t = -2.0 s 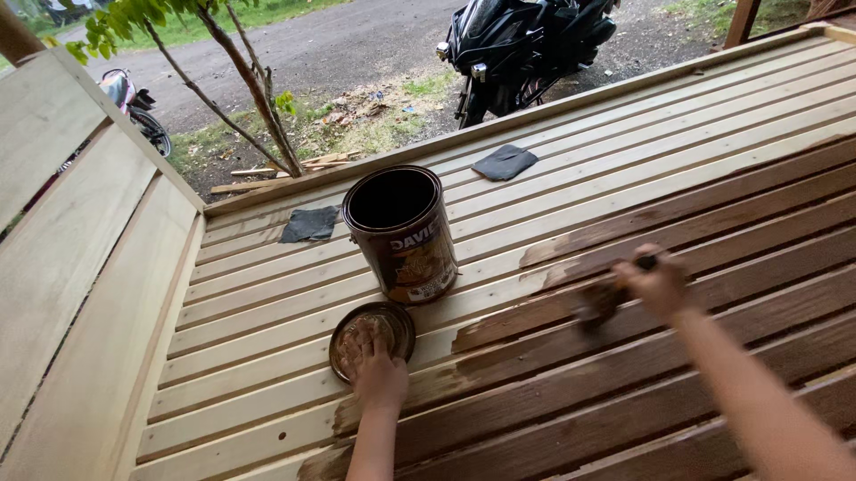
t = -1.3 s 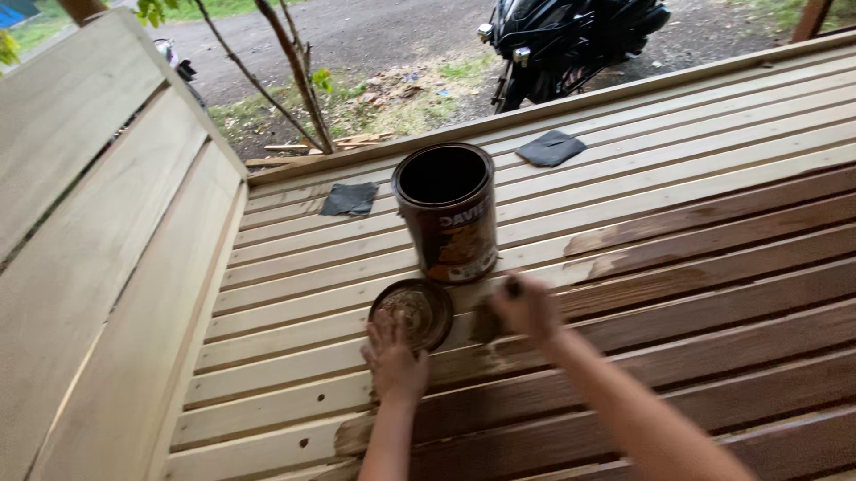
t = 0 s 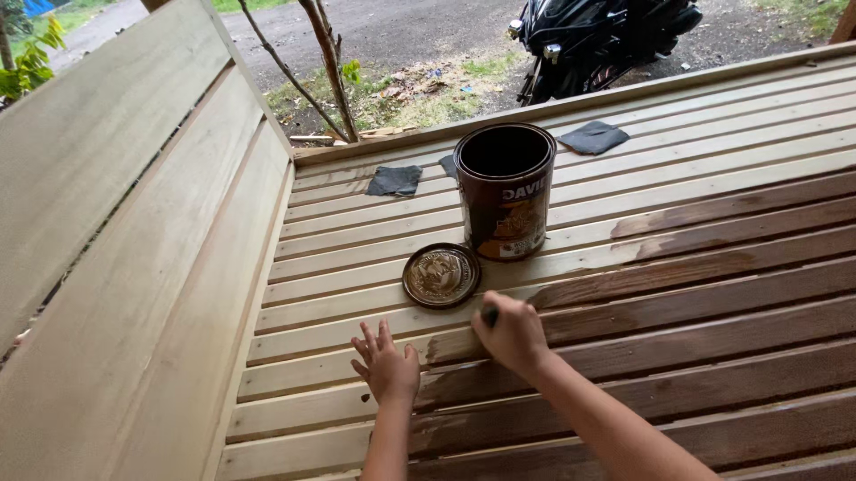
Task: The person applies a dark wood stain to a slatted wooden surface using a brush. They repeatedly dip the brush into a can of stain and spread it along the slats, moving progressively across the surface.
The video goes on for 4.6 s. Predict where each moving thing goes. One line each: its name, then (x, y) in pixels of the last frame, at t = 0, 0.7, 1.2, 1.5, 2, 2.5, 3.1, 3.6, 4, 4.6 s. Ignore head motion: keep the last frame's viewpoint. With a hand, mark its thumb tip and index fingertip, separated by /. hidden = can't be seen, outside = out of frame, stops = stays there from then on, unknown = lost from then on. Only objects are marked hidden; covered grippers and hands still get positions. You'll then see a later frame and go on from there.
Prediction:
paint brush with dark handle: (488, 318) (495, 326) (655, 297) (595, 317) (453, 331) (471, 352) (591, 292) (418, 321) (587, 286) (433, 338)
left hand: (408, 348)/(380, 319) (426, 346)/(397, 319) (422, 352)/(393, 327) (408, 352)/(380, 324) (370, 354)/(345, 326) (369, 355)/(345, 326) (368, 356)/(345, 327) (357, 357)/(333, 330) (366, 355)/(343, 328) (342, 363)/(317, 336)
right hand: (485, 311)/(492, 316) (503, 316)/(506, 322) (659, 263)/(672, 273) (563, 295)/(587, 295) (460, 312)/(463, 313) (463, 315)/(473, 324) (586, 262)/(594, 271) (419, 297)/(420, 300) (584, 258)/(593, 267) (448, 303)/(451, 314)

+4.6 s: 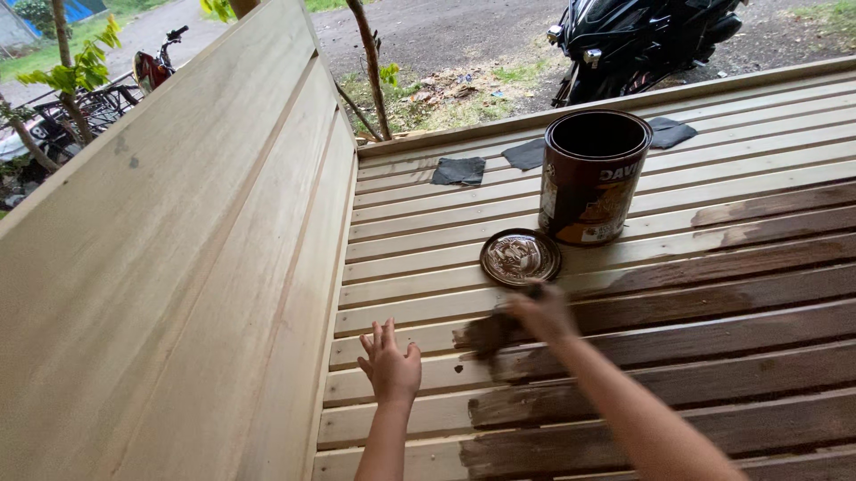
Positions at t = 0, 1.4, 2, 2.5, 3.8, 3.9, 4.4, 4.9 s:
paint brush with dark handle: (500, 325) (528, 363) (651, 303) (471, 372) (764, 368) (734, 384) (585, 413) (733, 391)
left hand: (412, 345)/(387, 319) (414, 362)/(387, 334) (416, 378)/(386, 351) (406, 383)/(379, 354) (443, 372)/(418, 341) (444, 373)/(419, 341) (440, 376)/(416, 342) (457, 379)/(432, 344)
right hand: (516, 291)/(519, 302) (522, 317)/(522, 322) (638, 282)/(646, 286) (475, 349)/(479, 355) (769, 335)/(776, 345) (715, 345)/(721, 346) (596, 383)/(601, 393) (698, 345)/(700, 326)

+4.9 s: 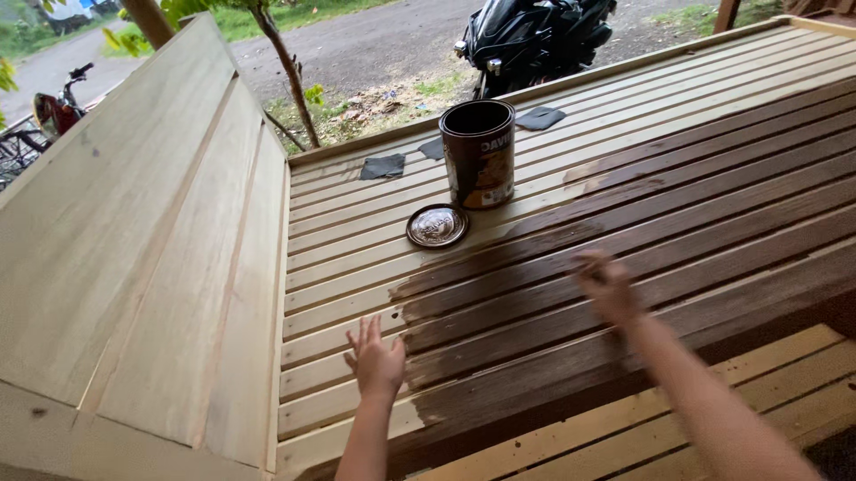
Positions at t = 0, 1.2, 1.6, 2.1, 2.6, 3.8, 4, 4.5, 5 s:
paint brush with dark handle: (602, 301) (656, 294) (625, 301) (571, 317) (658, 232) (543, 283) (525, 283) (673, 259) (564, 307)
left hand: (398, 338)/(374, 314) (477, 317)/(452, 295) (465, 316)/(441, 294) (467, 312)/(442, 292) (465, 307)/(441, 288) (452, 313)/(428, 295) (446, 312)/(421, 294) (463, 316)/(439, 296) (450, 318)/(426, 296)
right hand: (575, 272)/(574, 258) (637, 255)/(627, 267) (634, 248)/(624, 262) (546, 307)/(553, 316) (646, 194)/(646, 212) (525, 262)/(528, 282) (524, 252)/(528, 272) (641, 234)/(654, 254) (573, 267)/(570, 284)

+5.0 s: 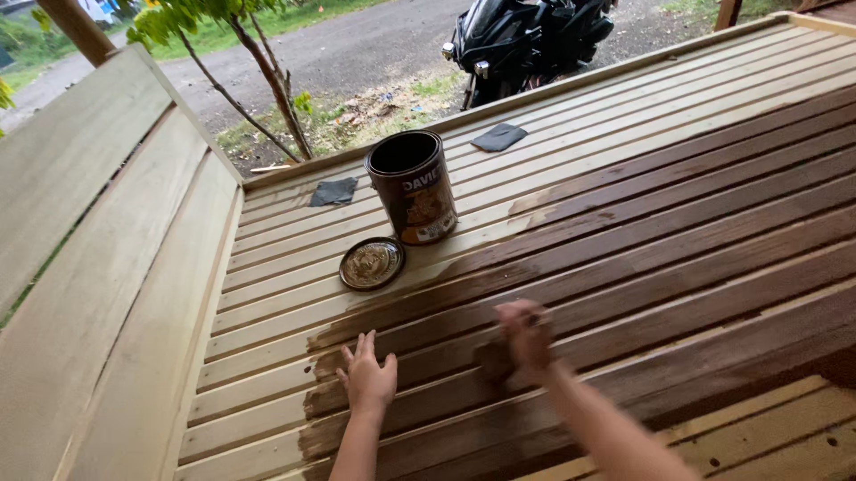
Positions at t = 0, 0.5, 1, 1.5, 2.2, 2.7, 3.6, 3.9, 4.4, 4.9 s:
paint brush with dark handle: (506, 350) (602, 346) (590, 373) (477, 391) (683, 331) (554, 343) (451, 411) (533, 378) (305, 444) (414, 397)
left hand: (392, 355)/(371, 331) (408, 362)/(386, 337) (394, 368)/(373, 341) (386, 379)/(365, 352) (441, 358)/(419, 332) (378, 373)/(356, 348) (303, 398)/(285, 374) (308, 397)/(290, 373) (263, 416)/(243, 394) (260, 412)/(242, 391)
right hand: (516, 306)/(514, 324) (575, 308)/(579, 323) (596, 325)/(593, 342) (451, 362)/(462, 384) (661, 276)/(662, 285) (523, 332)/(537, 338) (469, 348)/(468, 376) (495, 327)/(501, 344) (313, 391)/(316, 409) (410, 342)/(418, 361)

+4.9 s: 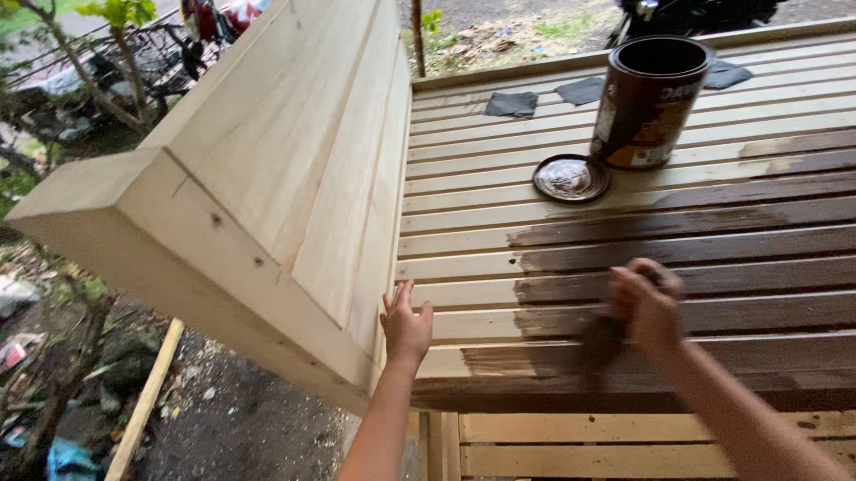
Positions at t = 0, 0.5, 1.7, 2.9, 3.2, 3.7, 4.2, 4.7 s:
paint brush with dark handle: (614, 325) (506, 334) (389, 339) (410, 339) (402, 333) (490, 328) (405, 333) (472, 292)
left hand: (428, 303)/(409, 280) (402, 308)/(383, 284) (318, 386)/(299, 370) (316, 387)/(296, 368) (306, 388)/(286, 370) (313, 386)/(291, 367) (295, 394)/(274, 377) (329, 374)/(309, 359)
right hand: (620, 270)/(626, 291) (515, 331)/(512, 323) (398, 331)/(408, 326) (382, 341)/(392, 327) (413, 325)/(424, 319) (465, 315)/(467, 315) (418, 331)/(428, 324) (489, 294)/(487, 286)

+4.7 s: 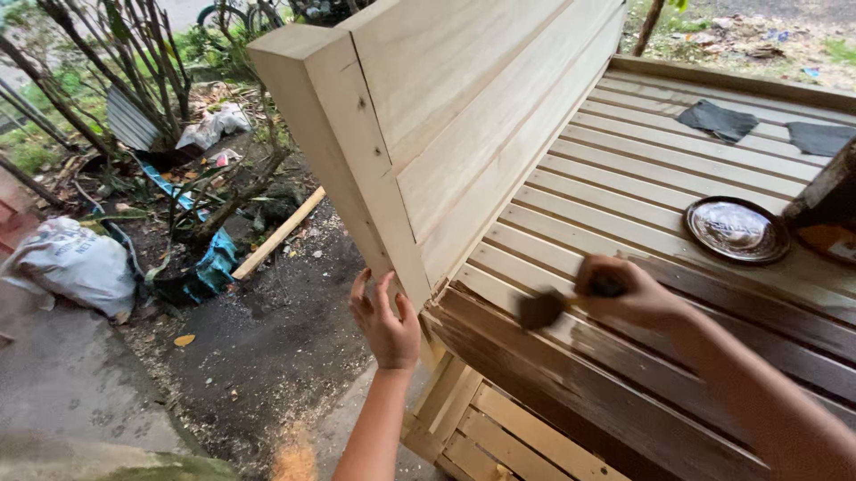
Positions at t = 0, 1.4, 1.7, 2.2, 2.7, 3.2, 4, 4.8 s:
paint brush with dark handle: (562, 302) (558, 340) (609, 338) (602, 353) (468, 295) (498, 273) (480, 291) (458, 306)
left hand: (398, 296)/(389, 275) (408, 296)/(400, 277) (431, 292)/(426, 272) (412, 288)/(406, 269) (364, 289)/(357, 269) (363, 288)/(355, 269) (370, 284)/(358, 262) (381, 286)/(364, 264)
right hand: (578, 313)/(581, 305) (575, 330)/(570, 330) (613, 317)/(609, 315) (603, 327)/(602, 329) (461, 274)/(461, 273) (515, 274)/(513, 274) (490, 295)/(486, 297) (469, 319)/(469, 312)

